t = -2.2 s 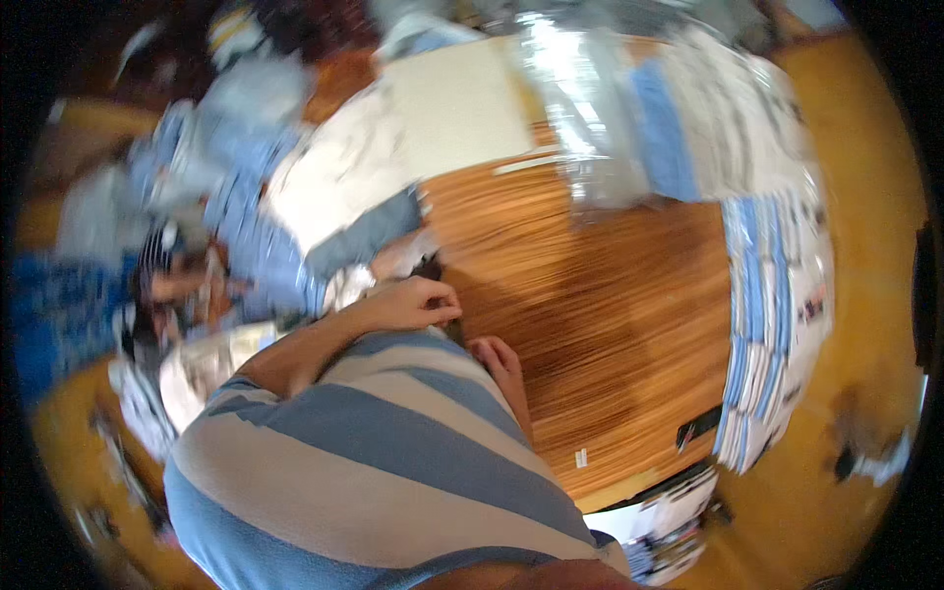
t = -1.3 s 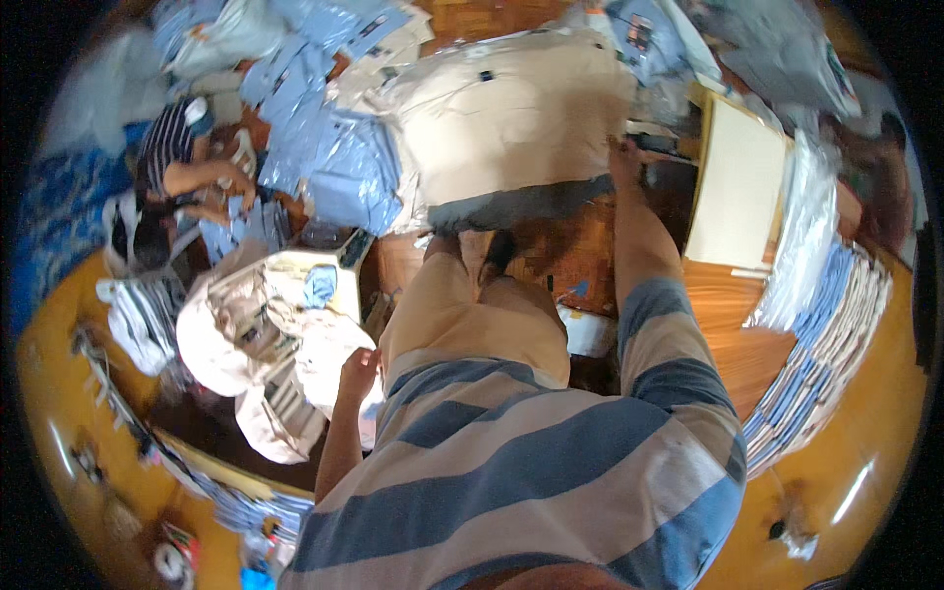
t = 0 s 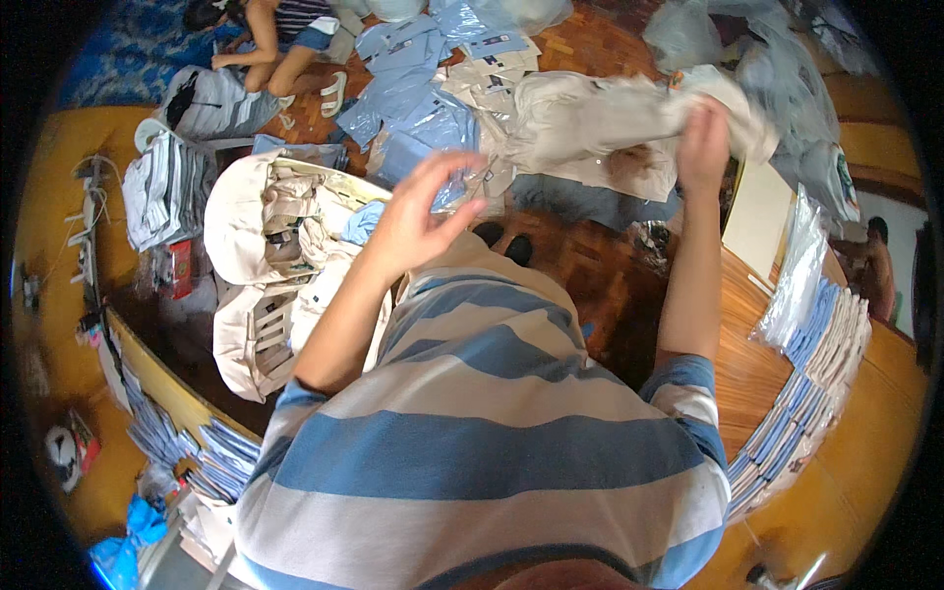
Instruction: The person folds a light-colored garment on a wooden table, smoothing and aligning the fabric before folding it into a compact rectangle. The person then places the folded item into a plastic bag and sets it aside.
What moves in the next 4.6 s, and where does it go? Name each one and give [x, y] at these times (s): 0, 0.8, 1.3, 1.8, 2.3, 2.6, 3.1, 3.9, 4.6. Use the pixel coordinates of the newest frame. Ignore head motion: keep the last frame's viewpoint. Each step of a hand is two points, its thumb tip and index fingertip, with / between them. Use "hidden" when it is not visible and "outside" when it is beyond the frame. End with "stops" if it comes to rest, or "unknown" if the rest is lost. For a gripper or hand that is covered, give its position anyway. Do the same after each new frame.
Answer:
cream short-sleeved shirt with tags: [619, 121] [449, 176] [484, 217] [585, 361] [769, 576] [758, 487] [664, 411] [666, 405] [629, 390]
left hand: [484, 207]/[479, 165] [305, 134]/[311, 119] [325, 149]/[333, 135] [751, 142]/[759, 116] unknown
right hand: [689, 105]/[688, 98] [642, 194]/[644, 175] [606, 268]/[602, 240] outside outside [638, 565]/[657, 563] [574, 526]/[580, 531] [628, 473]/[631, 483] [601, 491]/[604, 507]

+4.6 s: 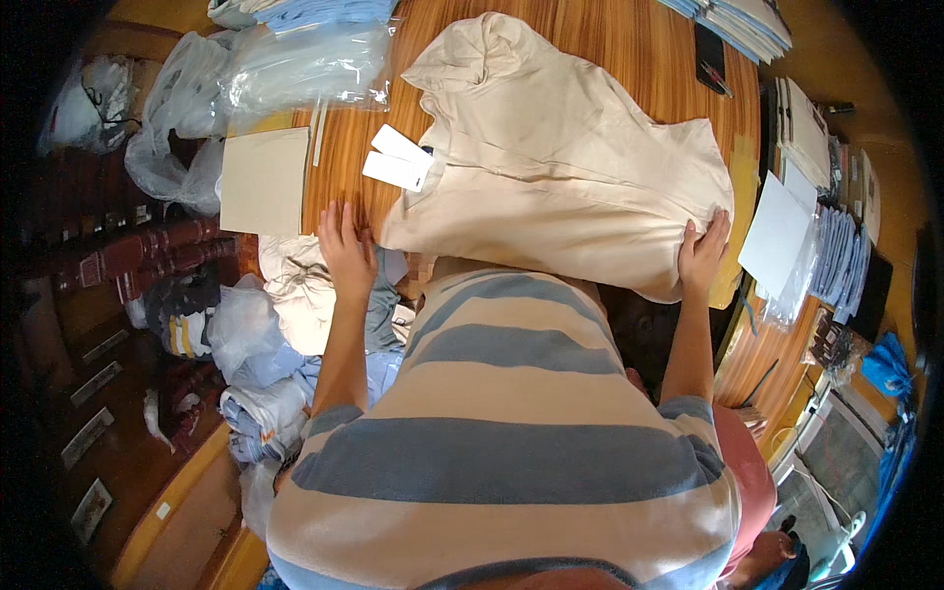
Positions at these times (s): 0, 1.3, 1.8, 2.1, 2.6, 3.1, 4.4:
cream short-sleeved shirt with tags: [558, 177] [584, 172] [562, 171] [551, 173] [559, 156] [566, 158] [553, 175]
left hand: [363, 229]/[348, 202] [390, 198]/[384, 162] [424, 197]/[421, 158] [418, 183]/[412, 157] [437, 161]/[445, 148] [440, 154]/[451, 139] [430, 171]/[429, 161]
right hand: [691, 222]/[721, 209] [711, 230]/[726, 220] [691, 234]/[709, 215] [697, 212]/[714, 195] [448, 189]/[454, 163] [453, 190]/[458, 179] [691, 181]/[712, 168]

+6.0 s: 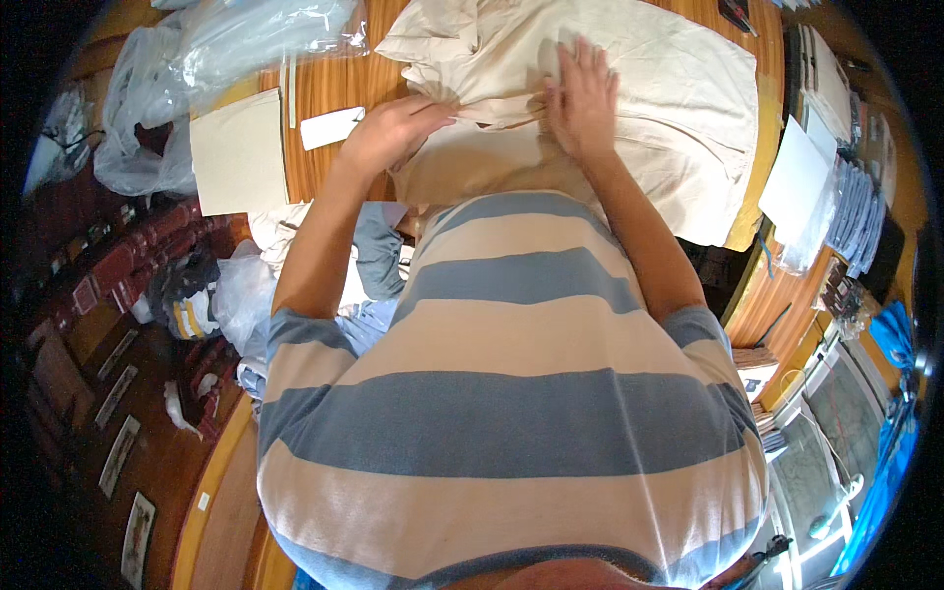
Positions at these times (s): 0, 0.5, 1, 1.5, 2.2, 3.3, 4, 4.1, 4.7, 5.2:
cream short-sleeved shirt with tags: [568, 111] [568, 119] [576, 105] [580, 101] [576, 104] [567, 112] [578, 93] [574, 87] [570, 112] [535, 92]
left hand: [444, 125]/[449, 113] [449, 126]/[443, 115] [454, 123]/[457, 109] [453, 107]/[453, 94] [459, 122]/[454, 101] [444, 124]/[444, 113] [425, 197]/[417, 182] [421, 230]/[408, 213] [438, 202]/[436, 195] outside
right hand: [565, 81]/[581, 46] [554, 94]/[565, 60] [474, 135]/[465, 120] [478, 126]/[480, 108] [477, 125]/[477, 106] unknown

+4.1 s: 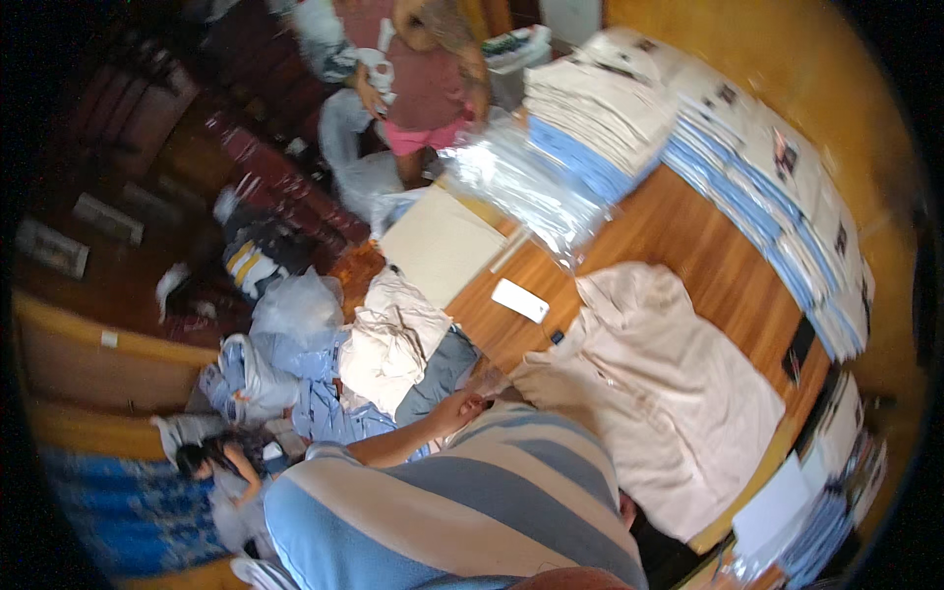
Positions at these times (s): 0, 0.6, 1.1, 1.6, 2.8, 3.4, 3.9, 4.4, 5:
cream short-sleeved shirt with tags: [656, 386] [644, 401] [640, 375] [681, 359] [784, 262] [666, 361] [657, 382] stops
left hand: [488, 408]/[490, 391] [519, 401]/[519, 396] [589, 168]/[610, 177] [558, 362]/[540, 347] outside [509, 372]/[516, 359] [556, 335]/[543, 317] [530, 314]/[519, 317] [552, 323]/[549, 297]
right hand: [626, 489]/[629, 484] [721, 497]/[716, 487] [814, 487]/[803, 466] [712, 483]/[721, 496] unknown

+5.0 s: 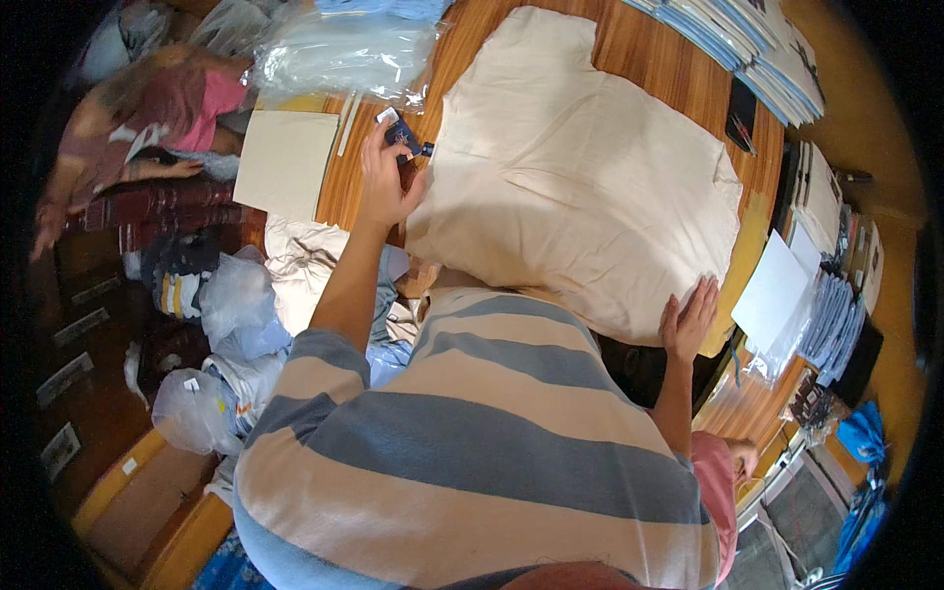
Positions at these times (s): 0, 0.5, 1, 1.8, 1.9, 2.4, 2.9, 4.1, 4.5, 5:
cream short-sleeved shirt with tags: [575, 184] [598, 197] [604, 181] [551, 193] stops
beige cardboard sheet: [286, 164] [286, 164] [286, 164] [286, 164] [286, 164] [286, 164] [268, 177] [692, 209] [534, 201] [504, 196]
left hand: [427, 169]/[408, 144] [465, 177]/[474, 136] [480, 156]/[494, 118] [460, 216]/[452, 179] [457, 231]/[453, 193] [400, 281]/[386, 250] [272, 336]/[295, 299] [462, 153]/[463, 113] [434, 230]/[426, 188] [446, 238]/[440, 195]
right hand: [677, 297]/[707, 277] [667, 255]/[696, 229] [699, 179]/[713, 157] [684, 231]/[711, 212] [697, 238]/[717, 217] [367, 193]/[352, 162] [299, 211]/[289, 203] [712, 264]/[718, 257] [578, 246]/[583, 235] [549, 236]/[567, 228]

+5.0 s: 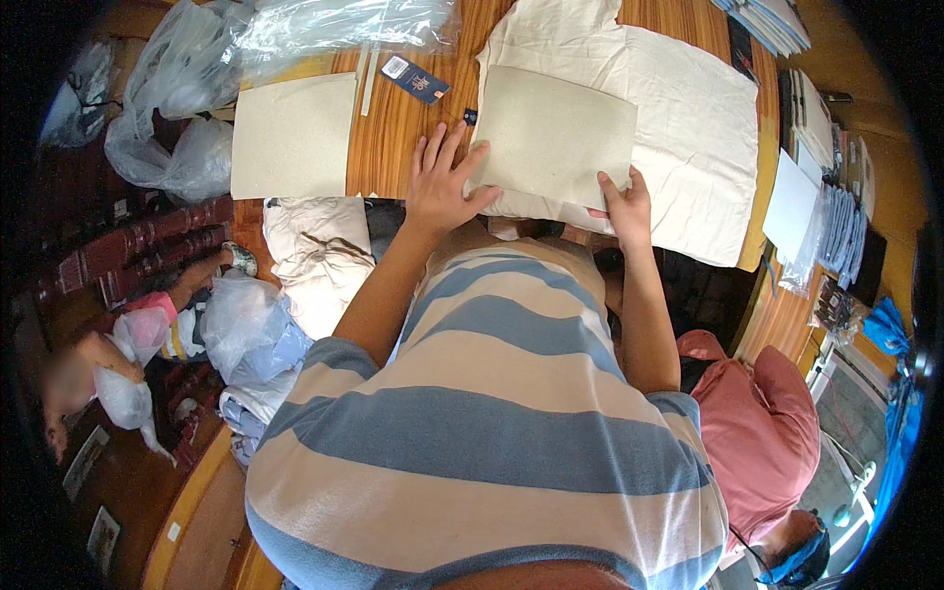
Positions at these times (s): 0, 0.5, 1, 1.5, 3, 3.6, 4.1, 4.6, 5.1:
cream short-sleeved shirt with tags: [619, 140] [619, 140] [604, 145] [618, 169] [624, 124] [608, 124] stops
left hand: [498, 191]/[485, 146] [487, 234]/[480, 197] [489, 217]/[470, 194] [445, 173]/[451, 182] [539, 105]/[543, 90] [493, 178]/[479, 127] [471, 159]/[475, 129] [483, 145]/[492, 96] [487, 153]/[506, 93]
right hand: [602, 173]/[611, 165] [610, 239]/[611, 243] [696, 264]/[698, 251] [747, 252]/[738, 244] [714, 163]/[720, 161] [593, 105]/[590, 104] [716, 159]/[733, 152] [739, 162]/[753, 159] [637, 11]/[638, 10]

